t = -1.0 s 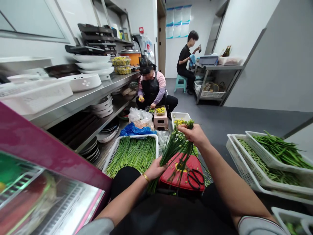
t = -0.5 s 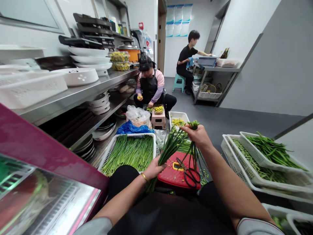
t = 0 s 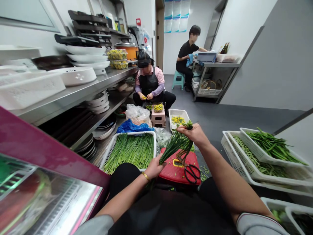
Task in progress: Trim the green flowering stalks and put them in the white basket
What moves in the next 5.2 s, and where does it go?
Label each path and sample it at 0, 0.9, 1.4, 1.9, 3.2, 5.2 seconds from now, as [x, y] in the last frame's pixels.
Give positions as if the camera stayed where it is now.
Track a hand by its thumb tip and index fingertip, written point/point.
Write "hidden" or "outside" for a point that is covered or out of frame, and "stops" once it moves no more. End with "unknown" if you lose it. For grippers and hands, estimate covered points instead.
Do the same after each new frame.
bunch of green flowering stalks: [166, 153] [166, 153] [163, 153] [161, 160] [160, 165] [158, 152]
smaller bunch of green flowering stalks: [187, 142] [189, 143] [237, 108] [274, 118] [199, 130] [181, 130]
left hand: [168, 164]/[169, 156] [169, 164]/[169, 156] [166, 163]/[164, 161] [159, 177]/[159, 177] [156, 184]/[157, 184] [167, 158]/[167, 154]
right hand: [176, 130]/[179, 131] [174, 131]/[178, 135] [247, 81]/[239, 89] [275, 100]/[265, 107] [198, 101]/[195, 108] [170, 116]/[173, 118]

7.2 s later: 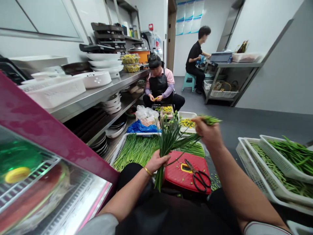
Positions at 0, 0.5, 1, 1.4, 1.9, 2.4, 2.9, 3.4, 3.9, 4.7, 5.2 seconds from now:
bunch of green flowering stalks: [164, 149] [166, 152] [174, 155] [173, 160] [166, 146] [165, 144] [163, 149] stops
smaller bunch of green flowering stalks: [196, 136] [263, 127] [195, 139] [200, 148] [196, 147] [184, 148] [188, 146] [186, 146] [200, 141] [192, 140] [196, 146]
left hand: [172, 155]/[171, 154] [171, 160]/[172, 159] [179, 167]/[179, 165] [173, 174]/[179, 175] [172, 150]/[173, 150] [171, 148]/[173, 148] [165, 156]/[175, 149] [165, 159]/[175, 153] [168, 159]/[172, 155] [167, 159]/[167, 160] [169, 158]/[169, 158]
right hand: [195, 117]/[197, 122] [273, 101]/[269, 113] [194, 128]/[193, 127] [188, 130]/[184, 128] [196, 123]/[192, 127] [181, 126]/[181, 125] [180, 127]/[184, 129] [177, 129]/[181, 132] [191, 120]/[190, 116] [180, 121]/[183, 123] [180, 128]/[181, 128]

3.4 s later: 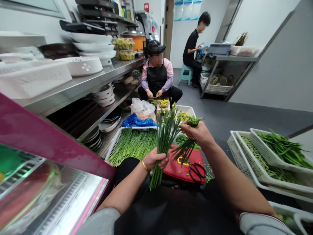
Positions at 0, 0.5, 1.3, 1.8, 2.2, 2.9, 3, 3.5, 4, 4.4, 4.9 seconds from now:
smaller bunch of green flowering stalks: [189, 142] [203, 137] [195, 136] [198, 142] [195, 136] [196, 140] [197, 138] [193, 148] [202, 138] [202, 145] [197, 142]
left hand: [165, 156]/[174, 149] [169, 155]/[171, 151] [168, 155]/[167, 156] [169, 154]/[168, 154] [170, 155]/[166, 157] [171, 155]/[165, 160] [171, 156]/[165, 161] [173, 154]/[168, 157] [172, 154]/[172, 156] [174, 154]/[170, 157] [175, 156]/[173, 155]
right hand: [180, 125]/[182, 127] [195, 115]/[193, 111] [182, 116]/[185, 117] [182, 123]/[183, 123] [188, 116]/[189, 118] [186, 122]/[188, 125] [188, 119]/[189, 122] [177, 133]/[178, 131] [190, 120]/[192, 122] [187, 125]/[191, 127] [184, 124]/[188, 126]

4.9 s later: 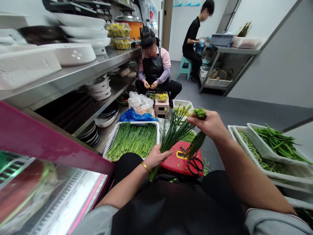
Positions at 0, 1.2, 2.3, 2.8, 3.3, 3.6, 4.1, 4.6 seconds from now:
smaller bunch of green flowering stalks: [200, 137] [199, 139] [205, 137] [199, 137] [202, 140] [197, 138] [200, 143] [194, 140]
left hand: [175, 151]/[173, 150] [177, 153]/[175, 153] [177, 156]/[167, 158] [177, 155]/[169, 157] [178, 155]/[169, 156] [177, 157]/[169, 158] [177, 157]/[173, 155] [177, 158]/[172, 156]
right hand: [186, 119]/[190, 121] [185, 122]/[188, 123] [190, 119]/[193, 116] [189, 117]/[196, 123] [185, 125]/[186, 125] [186, 118]/[195, 124] [183, 126]/[186, 131] [179, 123]/[185, 127]

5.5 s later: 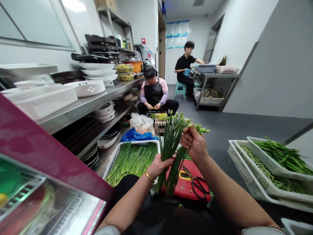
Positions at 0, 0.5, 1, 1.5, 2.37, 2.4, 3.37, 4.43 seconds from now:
bunch of green flowering stalks: [167, 151] [171, 160] [173, 159] [183, 160] [175, 144] [175, 145] [196, 172] [204, 181]
black scissors: [195, 183] [195, 183] [195, 183] [195, 183] [195, 183] [195, 183] [206, 185] hidden
left hand: [174, 159]/[175, 155] [182, 181]/[185, 172] [181, 175]/[180, 174] [192, 169]/[184, 168] [186, 154]/[182, 152] [185, 153]/[181, 151] [205, 176]/[196, 176] [215, 194]/[207, 188]
right hand: [189, 123]/[184, 133] [185, 125]/[182, 134] [182, 145]/[188, 123] [183, 137]/[182, 136] [172, 127]/[165, 131] [172, 127]/[165, 131] [209, 191]/[210, 193] unknown

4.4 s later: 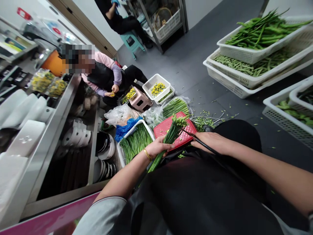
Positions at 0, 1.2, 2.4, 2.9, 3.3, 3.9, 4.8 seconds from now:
bunch of green flowering stalks: [166, 142] [160, 145] [139, 148] [141, 150] [142, 150] [141, 146] [134, 133]
black scissors: hidden [207, 133] [173, 137] [173, 137] [173, 137] [173, 137] hidden
left hand: [176, 147]/[174, 143] [170, 148]/[167, 147] [144, 144]/[156, 134] [148, 143]/[159, 138] [149, 145]/[157, 141] [151, 138]/[152, 141] [119, 110]/[124, 109]

